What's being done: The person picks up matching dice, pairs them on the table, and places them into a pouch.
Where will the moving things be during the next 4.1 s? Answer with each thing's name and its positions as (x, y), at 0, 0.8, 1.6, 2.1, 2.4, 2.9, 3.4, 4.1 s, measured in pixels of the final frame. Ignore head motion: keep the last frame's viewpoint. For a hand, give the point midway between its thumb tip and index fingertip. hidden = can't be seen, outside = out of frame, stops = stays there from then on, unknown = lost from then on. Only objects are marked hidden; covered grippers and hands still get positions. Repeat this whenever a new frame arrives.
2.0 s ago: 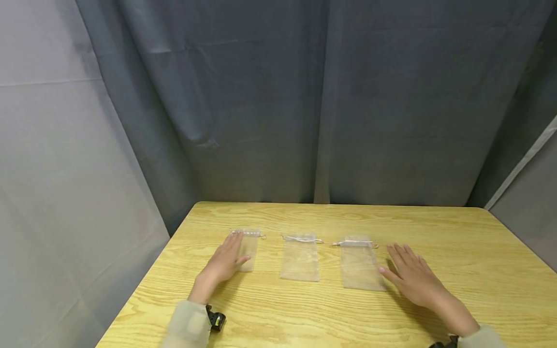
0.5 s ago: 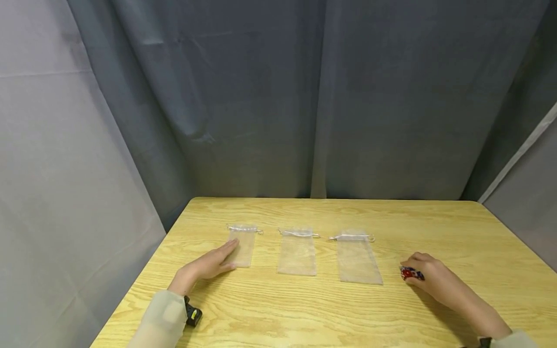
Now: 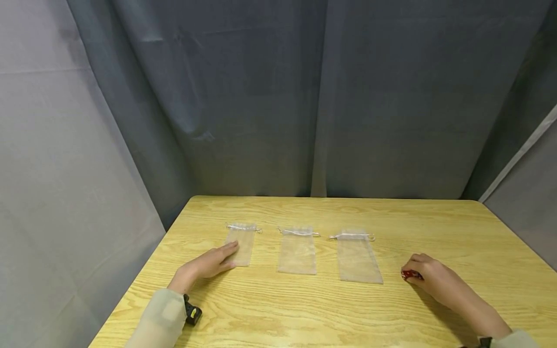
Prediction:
red die: (406, 275) (408, 269) (412, 263) (409, 263) (400, 265) (379, 267) (361, 267) (343, 268)
right hand: (408, 275) (409, 269) (416, 262) (414, 262) (405, 263) (385, 265) (368, 265) (351, 266)

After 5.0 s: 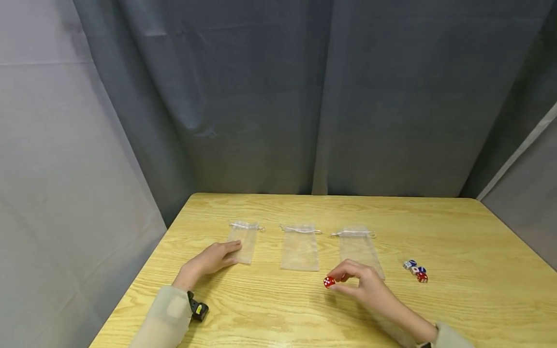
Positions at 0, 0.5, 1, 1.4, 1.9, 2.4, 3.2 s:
red die: (329, 281) (323, 292) (323, 297) (322, 301) stops
right hand: (335, 279) (329, 290) (328, 297) (327, 301) (325, 301) (326, 296) (345, 276)

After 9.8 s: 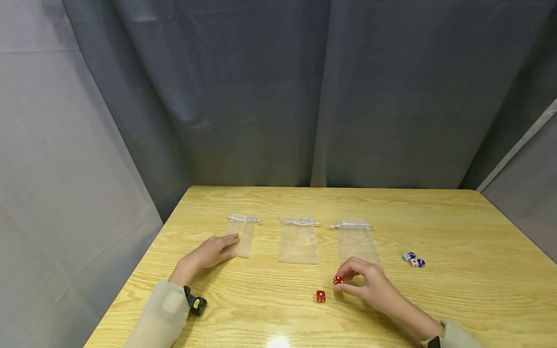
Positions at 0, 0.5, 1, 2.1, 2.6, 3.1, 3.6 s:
red die: (339, 280) (335, 287) (333, 293) stops
small sheer drawstring pouch: (241, 236) (241, 236) (241, 236) (242, 237) (244, 237) (247, 235) (255, 230)
left hand: (246, 243) (247, 243) (247, 243) (245, 245) (245, 242) (247, 235) (253, 233)
right hand: (342, 281) (338, 288) (336, 293) (335, 294) (338, 290) (339, 284) (341, 272)

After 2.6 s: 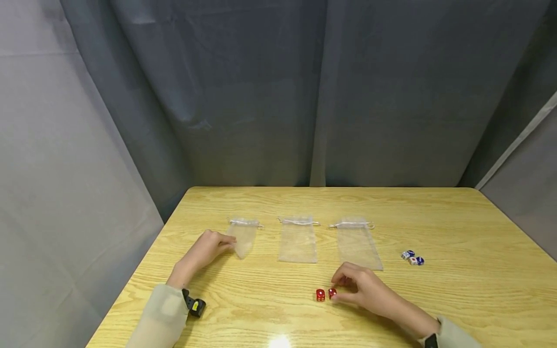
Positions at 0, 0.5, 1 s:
small sheer drawstring pouch: (244, 237) (247, 235) (255, 230)
left hand: (245, 242) (247, 235) (253, 233)
right hand: (337, 288) (339, 283) (340, 271)

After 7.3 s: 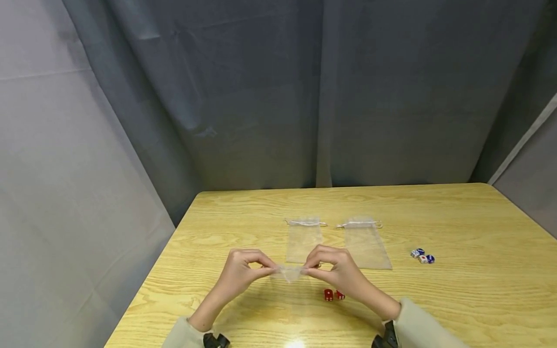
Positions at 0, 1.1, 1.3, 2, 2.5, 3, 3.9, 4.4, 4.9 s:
red die: (340, 295) (340, 295) (340, 295) (340, 295) (341, 291) (340, 276) (317, 267) (308, 271) hidden
left hand: (286, 267) (285, 274) (286, 274) (287, 274) (288, 275) (289, 273) (294, 272) stops
right hand: (311, 269) (323, 262) (334, 262) (342, 290) (343, 291) (345, 276) (322, 267) (314, 270) (314, 272)

